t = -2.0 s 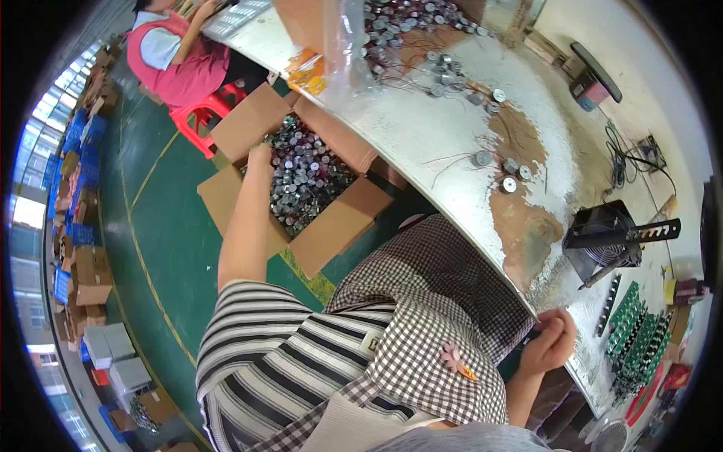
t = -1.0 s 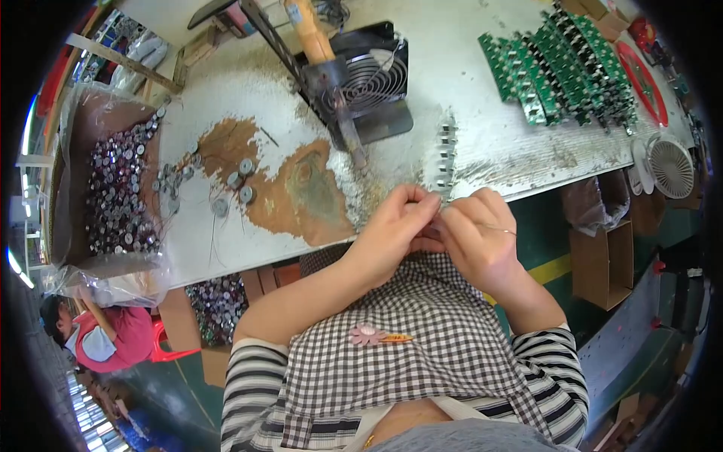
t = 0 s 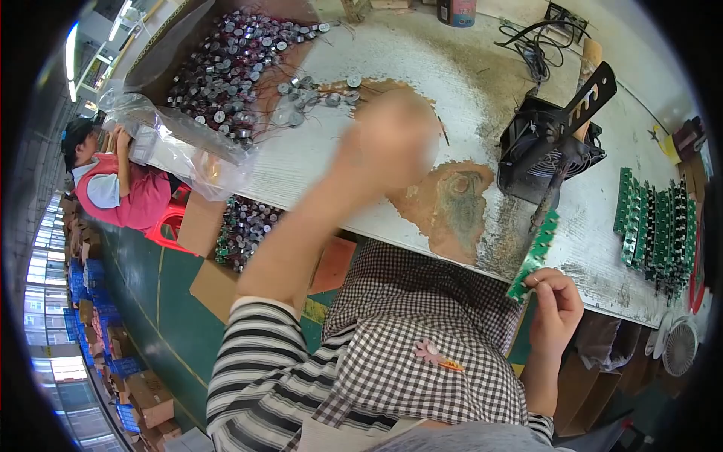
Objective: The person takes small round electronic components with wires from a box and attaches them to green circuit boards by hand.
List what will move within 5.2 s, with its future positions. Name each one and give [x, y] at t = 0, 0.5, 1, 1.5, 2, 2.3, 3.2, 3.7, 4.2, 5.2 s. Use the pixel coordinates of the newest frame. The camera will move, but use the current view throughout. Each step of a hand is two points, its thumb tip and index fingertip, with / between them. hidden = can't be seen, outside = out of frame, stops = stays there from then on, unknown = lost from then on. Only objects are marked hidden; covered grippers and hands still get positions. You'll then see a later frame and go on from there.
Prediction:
green circuit board strip: [534, 255] [556, 235] [558, 220] [555, 221] [557, 219] [555, 224] [551, 219] [543, 234] [540, 234] [542, 227]
round silver component with wires: [354, 81] [351, 99] [450, 274] [463, 277] [467, 278] [469, 279] [463, 277] [497, 183] stops
round silver component with wires: hidden hidden [369, 85] [369, 85] [369, 85] [369, 85] [369, 85] [374, 96] [379, 107] [451, 271]
left hand: [420, 156]/[433, 140] [350, 64]/[359, 62] [486, 229]/[484, 230] [514, 240]/[508, 234] [515, 235]/[510, 233] [512, 238]/[507, 235] [508, 236]/[502, 232] [392, 104]/[401, 84] [368, 74]/[372, 81] [478, 236]/[479, 235]
right hand: [540, 284]/[538, 286] [546, 265]/[548, 265] [537, 261]/[541, 263] [531, 260]/[539, 264] [531, 257]/[540, 261] [529, 261]/[538, 266] [520, 256]/[531, 260] [546, 254]/[544, 255] [541, 252]/[541, 256] [521, 256]/[532, 259]

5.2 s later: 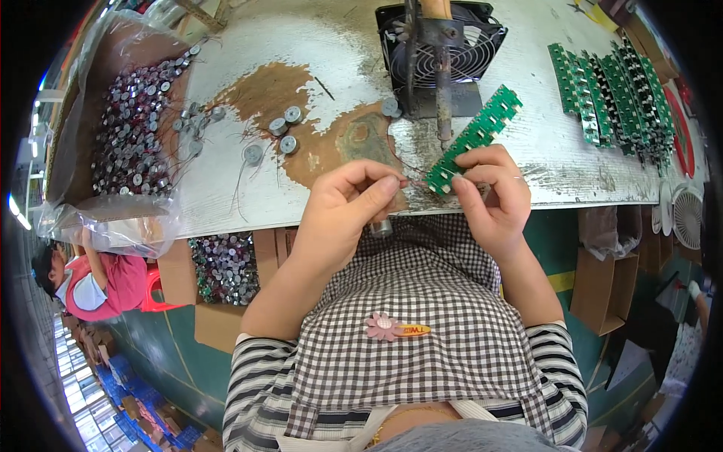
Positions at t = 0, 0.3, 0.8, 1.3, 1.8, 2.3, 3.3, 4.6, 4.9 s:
green circuit board strip: [474, 138] [469, 141] [474, 131] [476, 137] [474, 130] [470, 157] [467, 156] stops
round silver component with wires: [381, 226] [384, 221] hidden hidden hidden [375, 157] [377, 114] stops
bunch of round wired components: [195, 118] [195, 118] [195, 118] [195, 118] [195, 118] [195, 118] [195, 118] [216, 119] [241, 90]
left hand: [391, 178]/[395, 175] [413, 170]/[412, 167] [428, 159]/[423, 160] [429, 167]/[423, 166] [430, 160]/[424, 160] [387, 153]/[377, 136] [237, 154]/[237, 143] [217, 117]/[206, 115] [228, 75]/[218, 67]
right hand: [456, 180]/[469, 178] [460, 182]/[468, 182] [462, 168]/[471, 169] [461, 180]/[473, 178] [458, 169]/[467, 170] [492, 166]/[490, 166] [486, 161]/[486, 163] stops

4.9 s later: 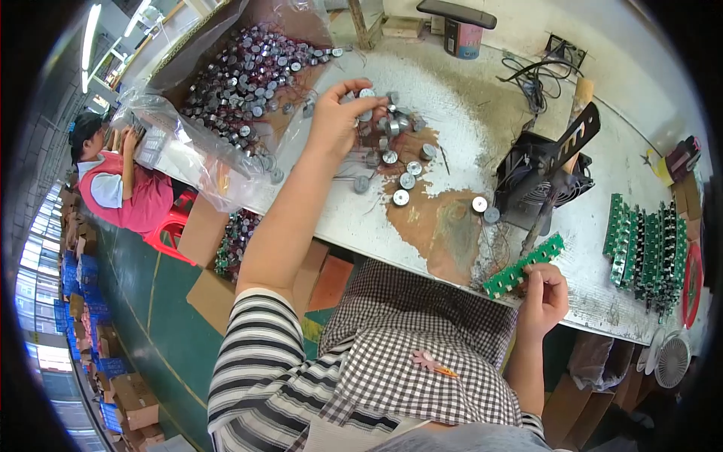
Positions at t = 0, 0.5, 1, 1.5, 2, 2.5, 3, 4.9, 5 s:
bunch of round wired components: [387, 122] [413, 149] stops
round silver component with wires: hidden [426, 123] [427, 115] [428, 109] [429, 103] [451, 99] stops
left hand: [377, 100]/[370, 87] [364, 52]/[367, 43] [443, 101]/[445, 100] [430, 105]/[441, 101] [416, 70]/[416, 71] [444, 150]/[445, 142] [494, 259]/[489, 259] [504, 265]/[500, 261] [503, 248]/[499, 237]
right hand: [537, 272]/[535, 277] [536, 273]/[535, 276] [533, 272]/[532, 277] [531, 271]/[531, 275] [533, 271]/[532, 276] [530, 277]/[534, 278] [518, 282]/[526, 283] [528, 276]/[535, 276] [537, 275]/[540, 276]

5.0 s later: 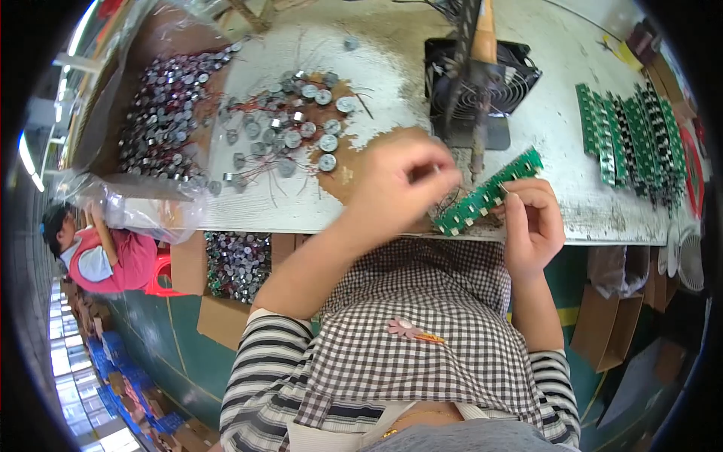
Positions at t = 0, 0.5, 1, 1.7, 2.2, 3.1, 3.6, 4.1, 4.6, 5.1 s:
green circuit board strip: [488, 192] [484, 194] [485, 196] [475, 197] [479, 191] [481, 187] [476, 198] stops
round silver component with wires: [351, 43] [351, 43] [351, 43] [351, 43] [351, 43] [351, 43] [351, 43] [351, 43] [351, 43] [345, 73]
round silver component with wires: hidden hidden [293, 76] [418, 203] [421, 196] [423, 189] [426, 196] [428, 203] [411, 142] [411, 142]
left hand: [453, 180]/[444, 168] [306, 43]/[305, 48] [245, 57]/[260, 41] [450, 204]/[446, 205] [455, 183]/[448, 185] [459, 177]/[451, 180] [457, 198]/[451, 198] [460, 198]/[450, 198] [351, 26]/[331, 27] [369, 20]/[369, 29]
right hand: [508, 199]/[512, 199] [509, 192]/[508, 195] [510, 193]/[510, 196] [481, 207]/[489, 207] [485, 205]/[494, 204] [486, 196]/[494, 195] [482, 208]/[488, 207] [479, 204]/[486, 205] [511, 189]/[511, 194] [507, 194]/[510, 200]

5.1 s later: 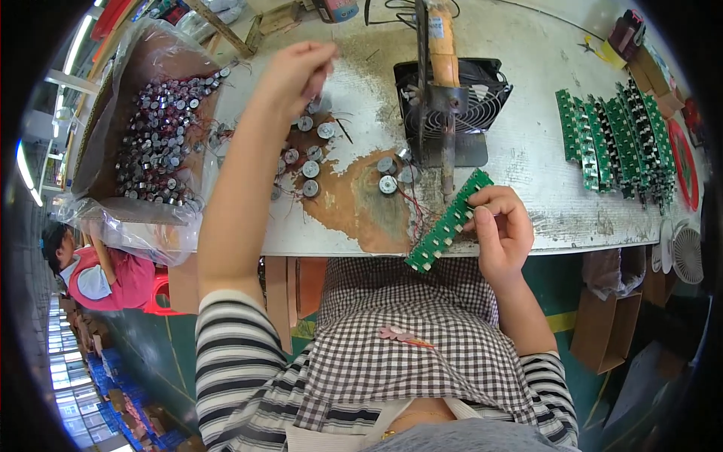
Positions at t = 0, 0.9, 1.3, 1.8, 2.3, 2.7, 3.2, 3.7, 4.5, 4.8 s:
green circuit board strip: [450, 220] [440, 227] [444, 224] [442, 227] [446, 232] [440, 239] [442, 236] [437, 237] [435, 235] [434, 241]
left hand: [336, 47]/[336, 57] [425, 221]/[423, 222] [431, 217]/[429, 218] [432, 210]/[428, 212] [434, 220]/[432, 220] [280, 109]/[271, 104] [281, 126]/[273, 128] [367, 209]/[368, 210] [432, 210]/[427, 214] [427, 220]/[425, 224]
right hand: [479, 210]/[483, 215] [455, 227]/[462, 227] [456, 220]/[463, 220] [455, 219]/[461, 217] [464, 220]/[469, 219] [476, 207]/[480, 209] [475, 203]/[479, 206] [457, 220]/[462, 219] [454, 218]/[461, 219] [450, 228]/[459, 227]

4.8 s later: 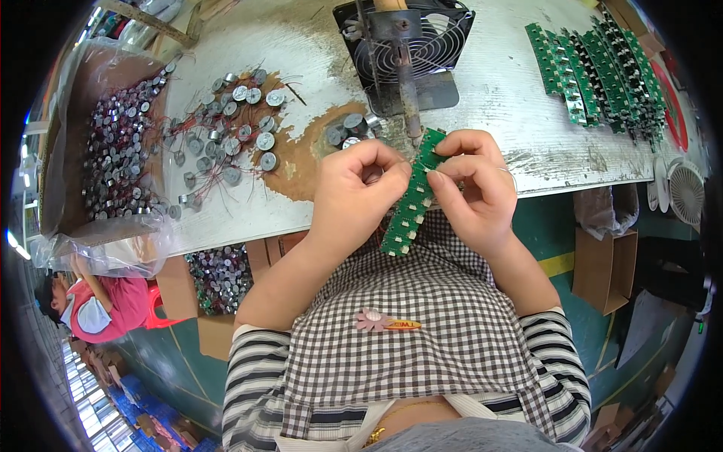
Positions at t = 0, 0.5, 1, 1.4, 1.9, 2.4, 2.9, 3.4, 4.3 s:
green circuit board strip: [415, 192] [415, 191] [420, 198] [418, 199] [416, 200] [405, 205] [406, 204] [408, 208] [405, 210]
left hand: [405, 170]/[402, 174] [409, 166]/[405, 168] [415, 172]/[411, 172] [226, 88]/[223, 80] [247, 92]/[261, 87] [393, 168]/[394, 166] [412, 161]/[405, 158] [408, 165]/[402, 166] [389, 150]/[384, 144]
right hand: [431, 175]/[441, 173] [434, 166]/[440, 162] [446, 168]/[451, 168] [453, 159]/[456, 161] [460, 162]/[461, 165] [433, 184]/[444, 180] [433, 174]/[439, 169] [433, 187]/[443, 183] [429, 175]/[437, 173]

